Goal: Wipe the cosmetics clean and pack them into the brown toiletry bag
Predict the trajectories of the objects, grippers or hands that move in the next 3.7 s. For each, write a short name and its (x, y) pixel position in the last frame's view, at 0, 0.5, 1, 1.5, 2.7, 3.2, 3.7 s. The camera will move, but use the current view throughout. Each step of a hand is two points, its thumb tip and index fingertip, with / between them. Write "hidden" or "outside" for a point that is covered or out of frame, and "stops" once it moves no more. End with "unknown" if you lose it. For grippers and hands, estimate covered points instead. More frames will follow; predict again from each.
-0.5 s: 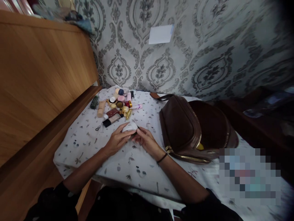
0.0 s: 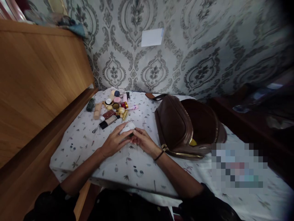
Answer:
small green jar: (131, 133) (127, 130) (171, 142) (203, 120) hidden hidden hidden
white wipe: (128, 127) (120, 138) (118, 133) (116, 129) stops
left hand: (128, 139)/(133, 130) (127, 137)/(126, 131) (143, 135)/(147, 125) (186, 138)/(205, 128) (180, 135)/(200, 126) (178, 135)/(197, 131) (179, 137)/(199, 131)
right hand: (132, 131)/(129, 133) (126, 137)/(128, 126) (167, 153)/(173, 134) (203, 127)/(201, 114) (210, 131)/(211, 136) unknown

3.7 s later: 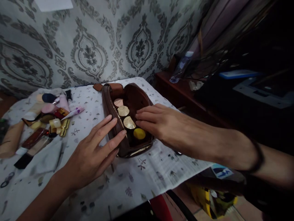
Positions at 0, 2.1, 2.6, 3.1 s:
left hand: (112, 146)/(127, 133) (52, 131)/(57, 127) (35, 119)/(40, 115) (26, 122)/(25, 120)

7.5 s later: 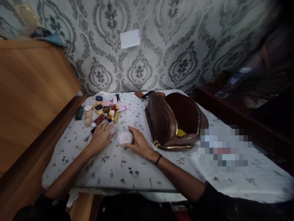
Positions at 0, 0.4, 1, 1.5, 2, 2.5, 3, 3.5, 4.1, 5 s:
white wipe: (113, 130) (117, 133) (125, 136) (125, 138) (118, 136) (121, 143) (127, 138) (117, 137) (115, 137) (115, 139)
left hand: (113, 133)/(114, 127) (116, 133)/(118, 131) (125, 135)/(130, 133) (124, 143)/(130, 143) (116, 139)/(121, 135) (117, 149)/(124, 144) (125, 141)/(130, 139) (116, 138)/(119, 133) (114, 137)/(117, 132) (113, 139)/(118, 132)
right hand: (123, 144)/(126, 127) (124, 148)/(126, 124) (123, 148)/(129, 122) (124, 148)/(128, 122) (124, 149)/(127, 123) (124, 148)/(128, 123) (124, 149)/(127, 123) (124, 149)/(127, 123) (123, 147)/(119, 133) (125, 147)/(120, 132)

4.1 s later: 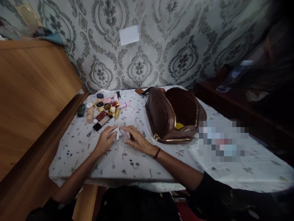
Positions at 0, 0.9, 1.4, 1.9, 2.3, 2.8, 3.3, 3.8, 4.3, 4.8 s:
white wipe: (116, 133) (117, 134) (117, 134) (122, 132) (118, 134) (124, 135) (125, 138) (126, 137) stops
round pink compact with gold rim: (125, 134) (124, 135) (127, 135) (128, 135) (127, 134) (133, 135) stops
left hand: (116, 132)/(119, 127) (115, 133)/(120, 127) (119, 135)/(121, 128) (120, 137)/(123, 128) (118, 135)/(121, 128) (123, 139)/(126, 131) (123, 139)/(126, 135) (125, 139)/(128, 132) (125, 139)/(127, 137) (124, 138)/(127, 130)
right hand: (124, 141)/(120, 128) (126, 141)/(121, 126) (125, 139)/(122, 130) (125, 137)/(125, 135) (126, 137)/(125, 133) (128, 137)/(126, 129) (128, 135)/(126, 131) (128, 139)/(127, 132) (128, 135)/(127, 131) (127, 137)/(127, 134)

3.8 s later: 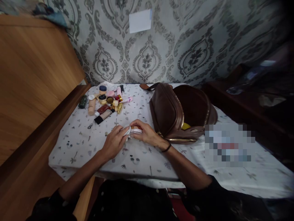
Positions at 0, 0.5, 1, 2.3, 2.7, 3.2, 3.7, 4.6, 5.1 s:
white wipe: (128, 132) (126, 132) (127, 130) (122, 132) (125, 133) (129, 131) (130, 125) stops
round pink compact with gold rim: (136, 131) (135, 129) (135, 130) (132, 126) (134, 122) (134, 124) (134, 126) (135, 121) (135, 121)
left hand: (127, 134)/(130, 127) (126, 134)/(129, 132) (126, 134)/(130, 125) (128, 130)/(128, 127) (131, 130)/(131, 126) (130, 132)/(131, 124) (128, 131)/(134, 122) stops
right hand: (130, 135)/(130, 127) (130, 131)/(130, 127) (129, 132)/(129, 129) (133, 124)/(133, 119) (136, 121)/(137, 119) (136, 121)/(132, 121) (135, 120)/(131, 122) (139, 116)/(136, 117) (139, 118)/(136, 118)

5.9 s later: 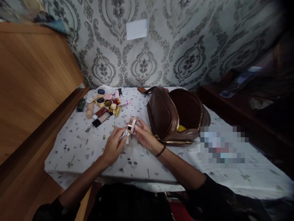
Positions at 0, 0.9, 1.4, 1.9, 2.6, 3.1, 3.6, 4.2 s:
white wipe: (125, 134) (125, 127) (129, 127) (124, 130) (122, 129) hidden hidden hidden
round pink compact with gold rim: (132, 125) (132, 125) (131, 129) (132, 128) (130, 124) (145, 121) (200, 86) hidden
left hand: (126, 135)/(129, 128) (123, 136)/(128, 127) (125, 134)/(132, 126) (120, 135)/(128, 132) (127, 129)/(127, 124) (138, 129)/(144, 126) (134, 125)/(137, 123) (131, 130)/(134, 130)
right hand: (134, 126)/(133, 121) (132, 126)/(133, 123) (133, 121)/(127, 125) (134, 122)/(133, 124) (134, 124)/(134, 118) (142, 134)/(144, 109) (194, 99)/(198, 76) (173, 98)/(172, 97)

